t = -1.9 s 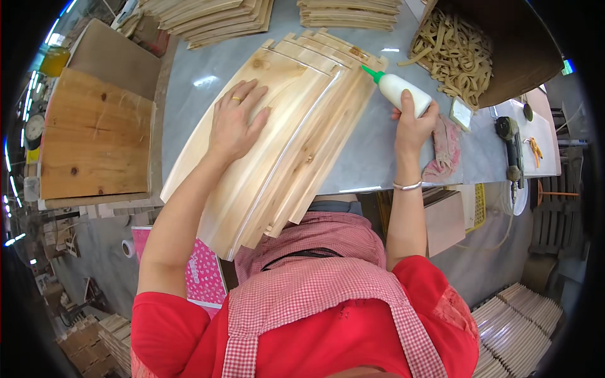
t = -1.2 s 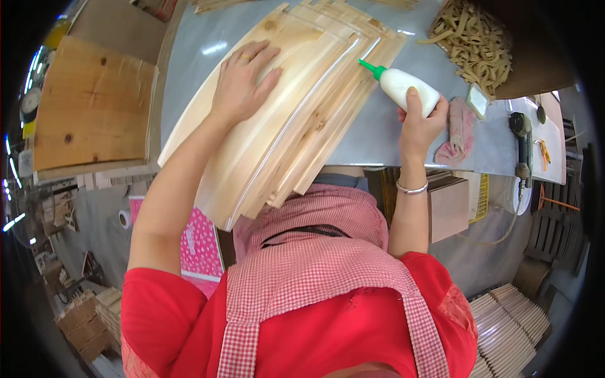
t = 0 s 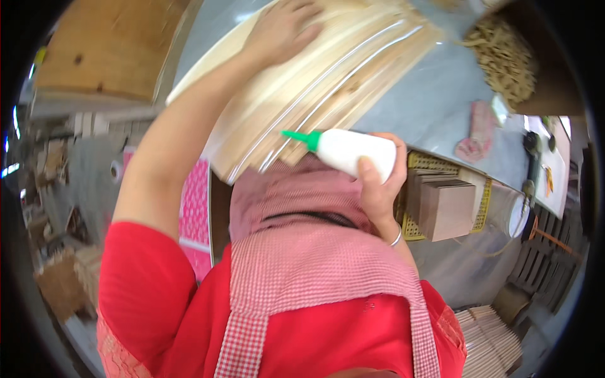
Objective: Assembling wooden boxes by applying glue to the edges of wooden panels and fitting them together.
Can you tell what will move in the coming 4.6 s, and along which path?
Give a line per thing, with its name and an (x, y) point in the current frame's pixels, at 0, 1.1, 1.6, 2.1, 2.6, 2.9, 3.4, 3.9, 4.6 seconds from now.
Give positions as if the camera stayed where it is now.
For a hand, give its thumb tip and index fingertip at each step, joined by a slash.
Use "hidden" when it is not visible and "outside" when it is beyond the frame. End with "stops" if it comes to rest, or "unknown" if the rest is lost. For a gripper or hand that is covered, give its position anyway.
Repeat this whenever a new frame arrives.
white glue bottle with green nozzle: (352, 152) (446, 84) (361, 167) (357, 169) (463, 114) (487, 91) (477, 60) (461, 76) (394, 146)
curved wooden panel: (269, 83) (269, 83) (269, 83) (269, 83) (265, 65) (266, 60) (266, 56) (263, 61) (253, 73)
curved wooden panel: (321, 93) (321, 93) (321, 93) (321, 93) (321, 81) (317, 73) (310, 65) (308, 62) (298, 78)
flat tapered wooden panel: (348, 93) (348, 93) (348, 93) (348, 93) (342, 90) (343, 81) (337, 71) (336, 67) (326, 85)
flat tapered wooden panel: (373, 93) (373, 93) (373, 93) (373, 93) (366, 96) (380, 82) (377, 76) (373, 74) (365, 88)
left hand: (319, 27)/(317, 9) (313, 30)/(314, 10) (323, 27)/(320, 9) (218, 3)/outside (261, 137)/(294, 132) (250, 135)/(282, 125) (229, 133)/(273, 122) (237, 128)/(279, 115) (250, 124)/(289, 113)
right hand: (359, 157)/(380, 135) (456, 83)/(458, 90) (367, 171)/(384, 154) (363, 177)/(378, 157) (485, 128)/(479, 119) (499, 91)/(494, 97) (488, 58)/(490, 70) (473, 73)/(479, 78) (396, 152)/(421, 131)

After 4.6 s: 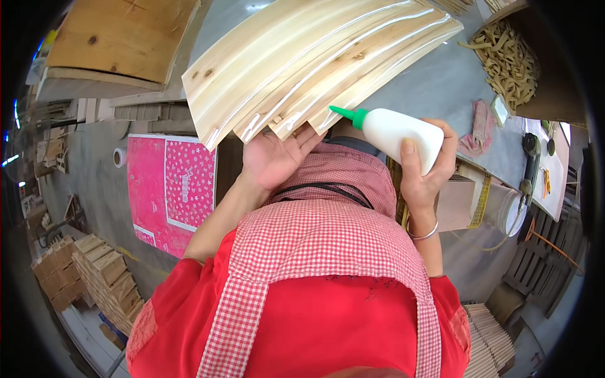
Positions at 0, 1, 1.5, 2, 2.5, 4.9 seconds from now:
white glue bottle with green nozzle: (400, 135) (486, 64) (510, 145) (505, 154) (500, 145) (500, 145)
curved wooden panel: (265, 61) (278, 44) (275, 45) (274, 46) (273, 44) hidden
curved wooden panel: (307, 68) (327, 56) (331, 63) (331, 64) (325, 63) hidden
flat tapered wooden panel: (336, 76) (360, 67) (365, 74) (369, 80) (375, 74) hidden
flat tapered wooden panel: (373, 80) (404, 71) (406, 81) (408, 85) (411, 83) hidden
left hand: (262, 109)/(300, 101) (258, 117)/(290, 109) (266, 116)/(294, 108) (271, 117)/(294, 109) (264, 116)/(285, 109) unknown
right hand: (403, 140)/(426, 122) (486, 61)/(495, 75) (508, 150)/(512, 155) (499, 155)/(505, 166) (501, 134)/(502, 131) (502, 125)/(505, 118)

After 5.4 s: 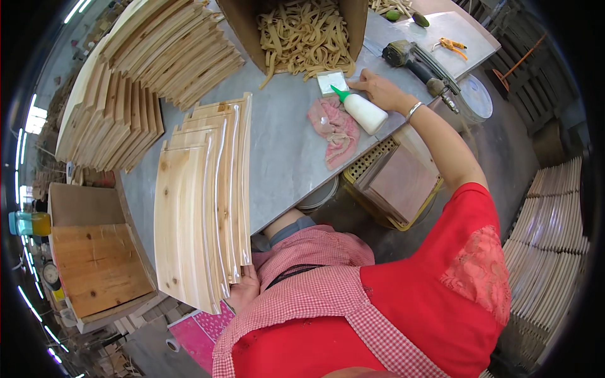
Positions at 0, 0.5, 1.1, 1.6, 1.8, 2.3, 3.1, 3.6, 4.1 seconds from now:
curved wooden panel: hidden (183, 224) (192, 229) (142, 258) (119, 278) (112, 309) (127, 290) (124, 302) (125, 290)
curved wooden panel: hidden (217, 212) (222, 212) (194, 203) (208, 184) (56, 252) (33, 224) stops
flat tapered wooden panel: hidden (225, 208) (202, 245) (202, 245) (202, 245) (202, 245) (202, 245) (178, 225) (159, 240)
flat tapered wooden panel: hidden (241, 190) (219, 224) (219, 224) (219, 224) (219, 224) (219, 224) (219, 224) (194, 215)
right hand: (366, 93)/(349, 85) (345, 146)/(343, 136) (319, 157)/(318, 143) (213, 272)/(189, 248) (203, 273)/(182, 256) (75, 296)/(52, 296) (165, 216)/(142, 191) (194, 280)/(180, 271) (230, 257)/(209, 245)

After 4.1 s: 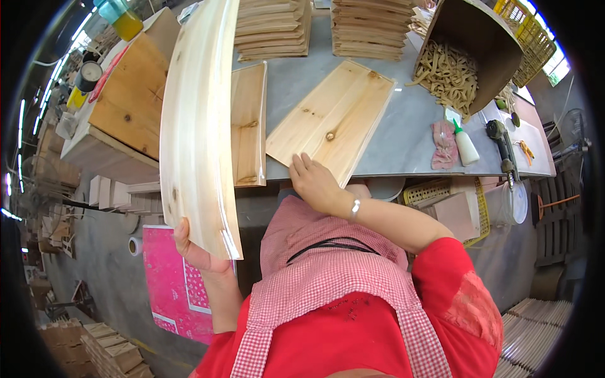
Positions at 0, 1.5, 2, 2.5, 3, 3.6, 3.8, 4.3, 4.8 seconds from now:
curved wooden panel: (199, 128) (259, 126) (283, 119) (291, 118) (280, 116) (313, 100) (304, 98) (286, 118) (284, 122)
flat tapered wooden panel: (333, 121) (351, 136) stops
small square plywood sheet: (456, 216) (456, 216) (456, 216) (456, 216) (456, 216) (485, 195) (494, 187) (517, 166) (350, 48)
left hand: (181, 223)/(189, 192) (274, 188)/(257, 172) (297, 191)/(289, 179) (297, 190)/(290, 175) (281, 187)/(267, 171) (311, 181)/(306, 166) (310, 181)/(301, 164) (302, 185)/(293, 169) (297, 193)/(288, 180)
right hand: (303, 187)/(295, 163) (352, 196)/(333, 176) (350, 199)/(332, 177) (350, 201)/(335, 177) (440, 150)/(443, 146) (438, 237)/(450, 228) (447, 233)/(456, 221) (518, 206)/(524, 200) (377, 52)/(376, 46)

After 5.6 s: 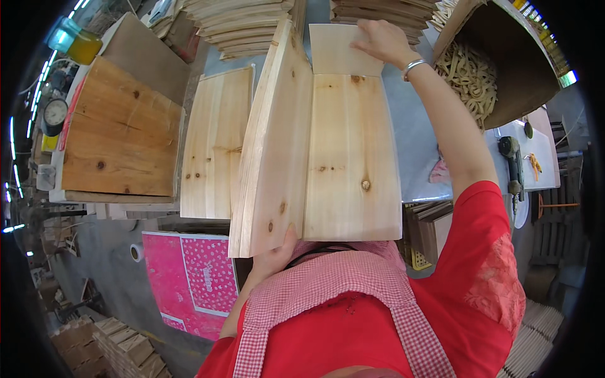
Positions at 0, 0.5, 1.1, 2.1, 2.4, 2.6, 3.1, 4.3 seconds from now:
curved wooden panel: (274, 146) (282, 142) (283, 142) (288, 143) (288, 143) (289, 141) (289, 143) (304, 140)
curved wooden panel: hidden hidden hidden hidden (551, 114) (514, 162) (440, 153) (423, 147)
left hand: (291, 230)/(284, 215) (296, 232)/(289, 216) (297, 237)/(284, 212) (254, 214)/(224, 170) (263, 72)/(252, 43) (299, 17)/(285, 9) (321, 25)/(318, 20) (334, 24)/(325, 21)
right hand: (357, 41)/(360, 31) (352, 41)/(362, 34) (350, 43)/(359, 34) outside (477, 177)/(491, 159) (464, 244)/(480, 229) (431, 220)/(447, 204) (415, 229)/(426, 210)

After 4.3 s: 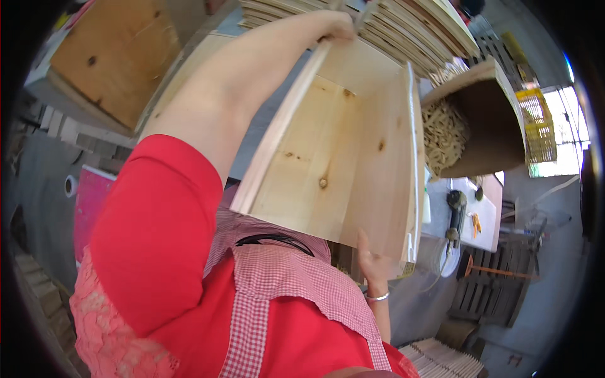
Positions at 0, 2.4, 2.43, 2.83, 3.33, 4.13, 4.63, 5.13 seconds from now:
curved wooden panel: (282, 128) (253, 195) stops
curved wooden panel: (389, 170) (362, 230) (362, 230) (362, 230) (362, 230) (362, 230) hidden hidden
flat tapered wooden panel: (184, 71) (366, 122) (366, 124) (338, 114) (329, 108) (330, 120) (351, 128) (353, 78)
left hand: (360, 45)/(352, 39) (262, 206)/(270, 153) (262, 206)/(270, 155) (245, 187)/(252, 146) (249, 193)/(260, 156) (246, 189)/(267, 170) (262, 196)/(275, 173) (278, 191)/(278, 154)
right hand: (360, 238)/(374, 225) (391, 222)/(392, 193) (390, 222)/(391, 193) (371, 210)/(376, 191) (364, 211)/(372, 205) (402, 253)/(425, 231) (412, 240)/(422, 219) (232, 108)/(224, 82)

